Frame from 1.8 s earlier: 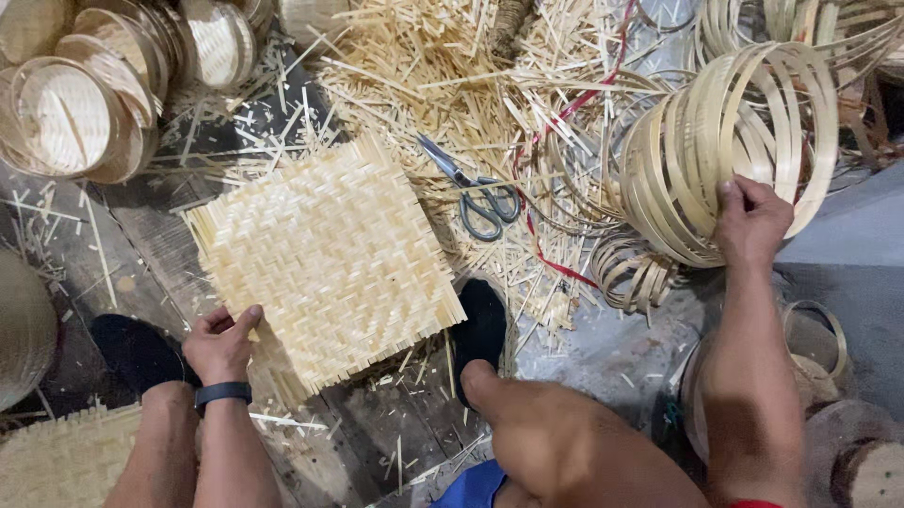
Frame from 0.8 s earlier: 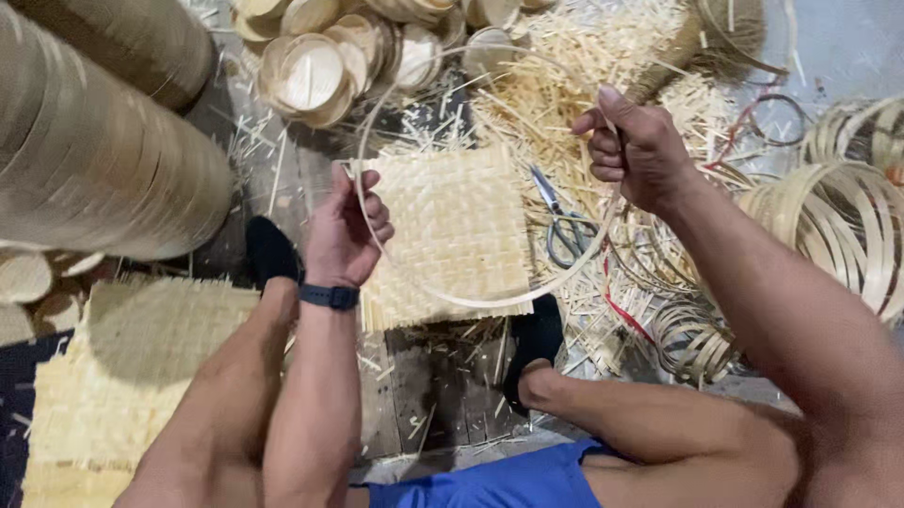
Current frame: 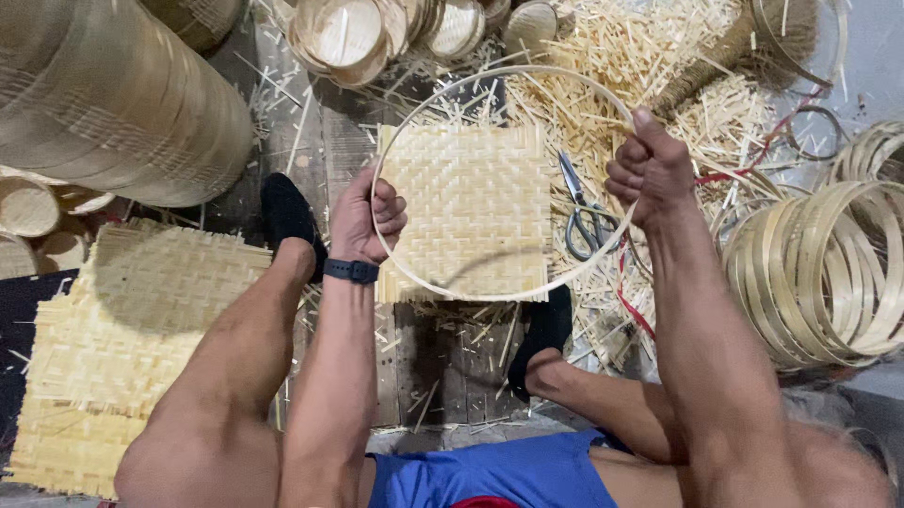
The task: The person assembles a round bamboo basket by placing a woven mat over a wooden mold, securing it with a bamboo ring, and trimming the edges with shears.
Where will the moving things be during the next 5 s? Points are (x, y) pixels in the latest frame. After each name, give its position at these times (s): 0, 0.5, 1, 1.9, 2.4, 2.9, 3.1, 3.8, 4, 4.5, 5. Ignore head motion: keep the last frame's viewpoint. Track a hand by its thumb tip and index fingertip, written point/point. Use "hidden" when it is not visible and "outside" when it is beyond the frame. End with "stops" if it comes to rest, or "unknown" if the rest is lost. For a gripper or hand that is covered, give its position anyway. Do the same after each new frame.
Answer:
woven bamboo mat: (463, 212) (463, 212) (463, 212) (463, 212) (463, 212) (463, 212) (461, 200) (465, 220) (462, 221) (461, 226) (460, 231)
bamboo ring: (506, 183) (500, 169) (459, 202) (464, 210) (463, 210) (461, 213) (463, 209) (464, 218) (462, 219) (461, 223) (460, 230)
left hand: (371, 160)/(377, 193) (369, 176)/(380, 209) (369, 202)/(371, 205) (388, 222)/(381, 218) (389, 222)/(383, 219) (386, 222)/(375, 211) (435, 169)/(422, 145) (459, 144)/(453, 158) (459, 144)/(445, 166) (447, 138)/(434, 156) (413, 169)/(404, 185)
right hand: (641, 107)/(647, 155) (635, 138)/(616, 170) (540, 203)/(547, 191) (540, 211)/(547, 207) (536, 212)/(544, 210) (520, 220)/(537, 205) (430, 283)/(442, 228) (477, 149)/(481, 150) (484, 141)/(487, 160) (507, 165)/(509, 186) (516, 167)/(519, 182)

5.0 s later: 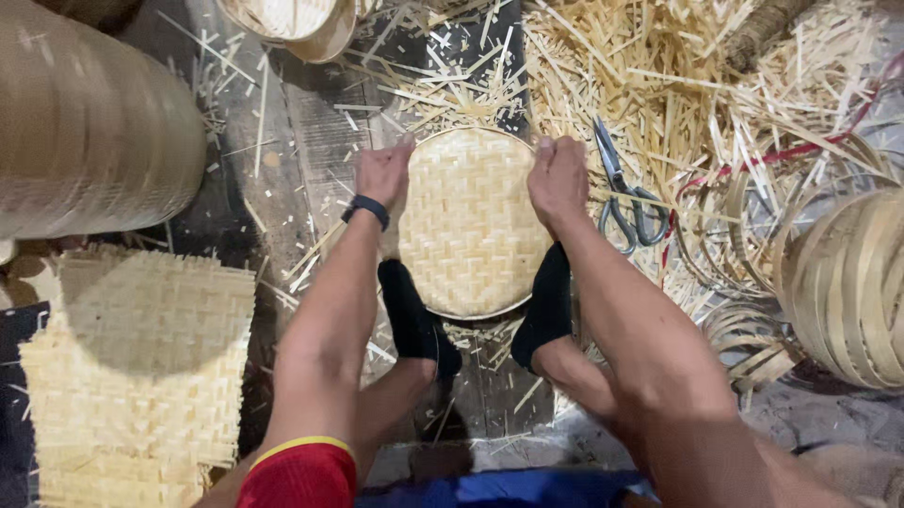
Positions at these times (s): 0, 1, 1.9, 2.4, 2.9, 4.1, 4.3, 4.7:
woven bamboo mat: (473, 222) (478, 225) (485, 229) (459, 243) (463, 217) (455, 222) stops
bamboo ring: (473, 223) (479, 230) (487, 228) (460, 243) (464, 218) (457, 223) stops
round wooden mold: hidden hidden (487, 227) (458, 242) (462, 218) (457, 220) stops
metal shears: (620, 190) (620, 190) (620, 190) (596, 202) (581, 208) (574, 199) (582, 208) (571, 199)
left hand: (408, 144)/(400, 160) (373, 200)/(398, 211) (441, 191)/(388, 171) (517, 219)/(450, 184) (517, 225)/(487, 165) (492, 259)/(510, 194) (516, 219)/(454, 184) (520, 229)/(463, 184)
right hand: (545, 142)/(549, 157) (579, 198)/(557, 205) (613, 210)/(620, 206) (598, 255)/(616, 226) (575, 227)/(603, 203) (572, 214)/(597, 214) (578, 220)/(602, 204) (579, 218)/(599, 213)

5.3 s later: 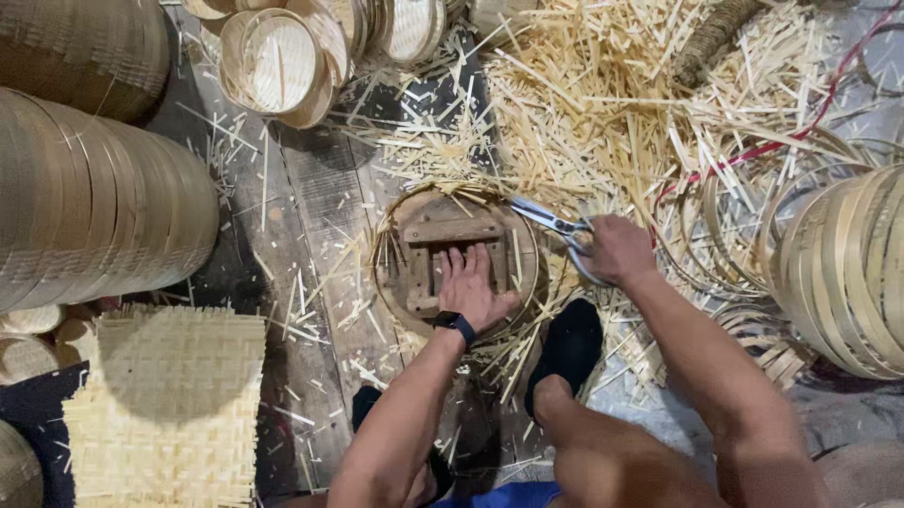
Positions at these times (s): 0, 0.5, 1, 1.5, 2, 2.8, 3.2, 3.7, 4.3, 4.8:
bamboo ring: (456, 265) (458, 266) (463, 267) (457, 268) (460, 268) (457, 276) (456, 276) (452, 275) (453, 283) (453, 286)
round wooden mold: (456, 264) (458, 266) (463, 265) (457, 268) (460, 268) (457, 276) (456, 275) (452, 275) (453, 283) (453, 286)
metal shears: (565, 230) (561, 228) (555, 221) (552, 226) (555, 229) (556, 233) (532, 223) (520, 220) (545, 233) (538, 231)
left hand: (517, 297)/(476, 241) (506, 317)/(484, 253) (486, 329)/(486, 268) (506, 267)/(445, 234) (506, 295)/(469, 231) (482, 325)/(491, 262) (471, 329)/(490, 273) (504, 291)/(458, 250) (489, 324)/(471, 266) (470, 344)/(476, 282)
right hand: (572, 245)/(592, 226) (564, 242)/(591, 227) (558, 240)/(577, 220) (553, 244)/(588, 224) (562, 245)/(591, 234) (564, 251)/(591, 241) (556, 239)/(573, 233) (547, 237)/(563, 221) (570, 237)/(582, 236) (565, 248)/(582, 245)

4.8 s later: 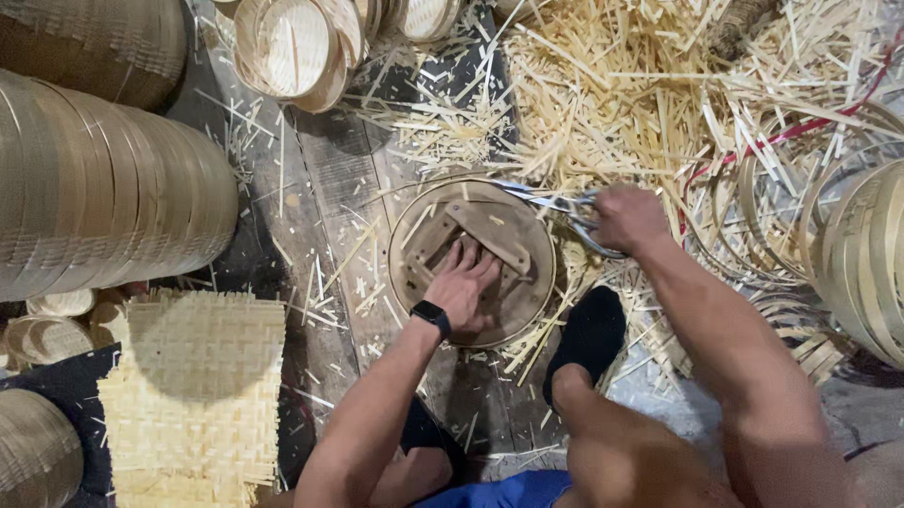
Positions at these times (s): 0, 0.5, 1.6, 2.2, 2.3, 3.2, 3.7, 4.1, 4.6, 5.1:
woven bamboo mat: hidden hidden hidden hidden hidden hidden hidden hidden (445, 191) (388, 193)
bamboo ring: (472, 262) (472, 266) (480, 272) (480, 271) (475, 270) (472, 269) (479, 241) (477, 242) (450, 198) (388, 193)
round wooden mold: (472, 262) (472, 263) (493, 268) (489, 266) (482, 265) (468, 268) (475, 242) (474, 243) (475, 211) (571, 281)
metal shears: (562, 205) (545, 198) (626, 184) stops
left hand: (489, 321)/(496, 258) (468, 333)/(497, 274) (533, 194)/(518, 189) (483, 177)/(473, 187) (448, 198)/(436, 202) (397, 290)/(402, 298) (457, 319)/(451, 320) (456, 317)/(445, 317) (420, 275)/(397, 260) (294, 222)/(313, 222)
right hand: (591, 223)/(609, 219) (575, 213)/(589, 207) (583, 240)/(590, 233) (550, 273)/(559, 273) (549, 275)/(559, 274) (547, 276)/(554, 278) (549, 275)/(556, 274) (548, 273)/(562, 265) (464, 231)/(465, 205) (645, 253)/(599, 234)

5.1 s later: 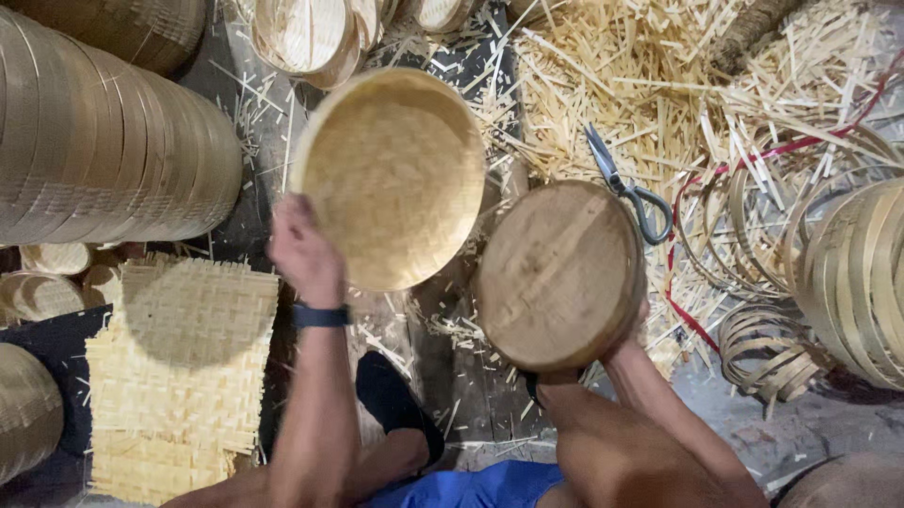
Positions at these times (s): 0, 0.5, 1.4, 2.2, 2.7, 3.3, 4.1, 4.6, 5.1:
woven bamboo mat: (388, 179) (436, 214) (402, 113) outside outside hidden hidden hidden hidden
bamboo ring: (388, 179) (436, 214) (402, 113) outside outside hidden hidden hidden hidden
round wooden mold: (559, 275) (527, 271) (425, 233) stops
woven bamboo mat: (186, 353) (186, 353) (186, 353) (186, 353) (186, 353) (156, 322) (474, 221) (467, 216) (519, 218)
left hand: (294, 197)/(312, 201) (336, 172)/(339, 181) (340, 236)/(355, 214) outside (122, 276)/(39, 236) (172, 367)/(172, 375) (407, 259)/(384, 253) (393, 243)/(378, 246) (483, 293)/(481, 290)
right hand: (630, 261)/(588, 241) (558, 267)/(532, 271) (560, 283)/(564, 288) (557, 273)/(564, 277) (562, 273)/(569, 275) (561, 270)/(564, 271) (551, 238)/(553, 234) (473, 264)/(474, 219) (483, 278)/(479, 238)

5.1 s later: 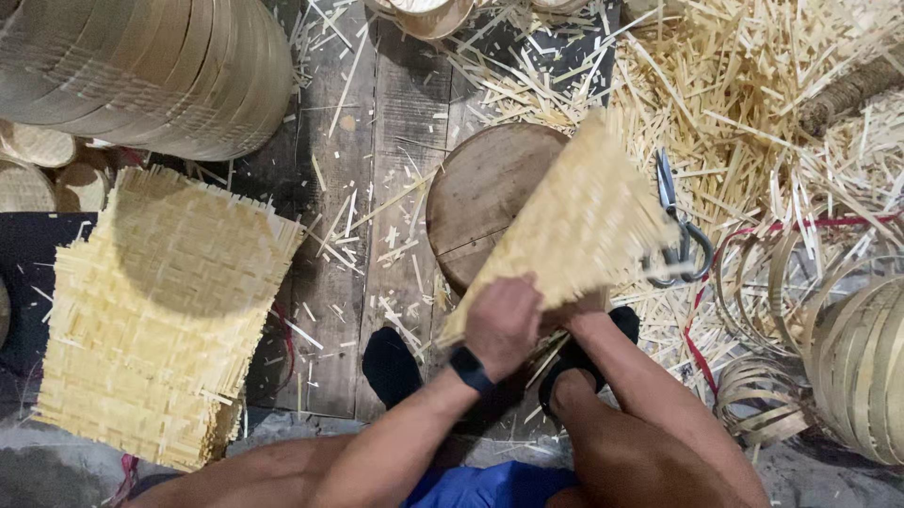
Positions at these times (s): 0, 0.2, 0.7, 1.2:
woven bamboo mat: (572, 226) (523, 203) (502, 198) (502, 195)
left hand: (529, 293)/(530, 290) (437, 232)/(428, 225) (421, 209)/(393, 189) (425, 196)/(362, 163)
right hand: (516, 276)/(521, 236) (511, 270)/(519, 226) (675, 257)/(726, 234) outside

